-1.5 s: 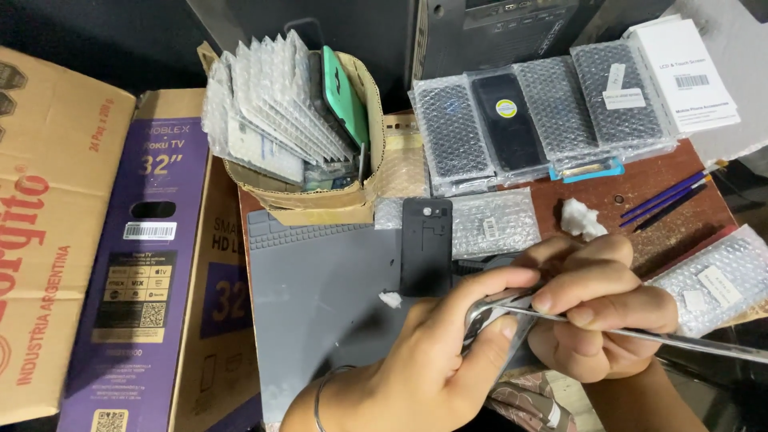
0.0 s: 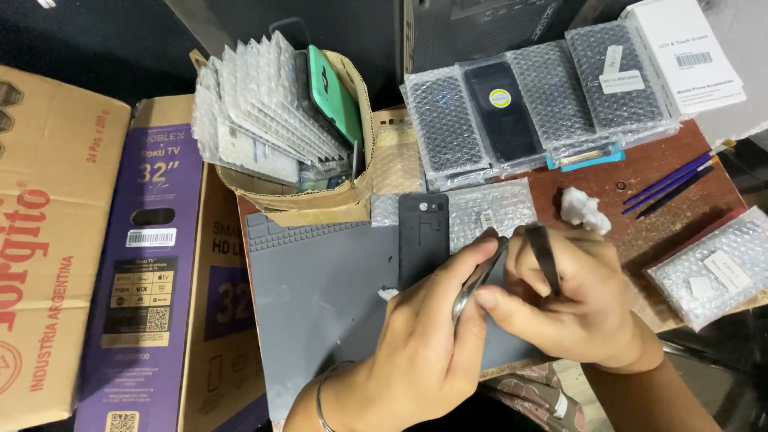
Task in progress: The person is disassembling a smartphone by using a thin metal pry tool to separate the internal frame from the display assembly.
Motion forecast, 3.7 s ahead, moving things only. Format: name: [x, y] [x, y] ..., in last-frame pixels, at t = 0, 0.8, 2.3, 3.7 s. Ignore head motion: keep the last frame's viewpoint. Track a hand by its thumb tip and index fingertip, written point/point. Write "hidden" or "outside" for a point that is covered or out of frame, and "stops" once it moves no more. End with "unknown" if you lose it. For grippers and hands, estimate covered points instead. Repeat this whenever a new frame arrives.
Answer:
smartphone frame with silver plate: [478, 282] [389, 300] [410, 411] [365, 374]
thin metal pry tool: [540, 258] [492, 204] [453, 326] [432, 333]
black cleaning brush: [471, 260] [471, 260] [471, 260] [486, 386]
left hand: [480, 298]/[483, 243] [387, 283]/[383, 236] [348, 415]/[398, 338] [267, 383]/[337, 307]
right hand: [479, 289]/[550, 293] [494, 229]/[507, 228] [466, 332]/[472, 341] [490, 387]/[489, 390]

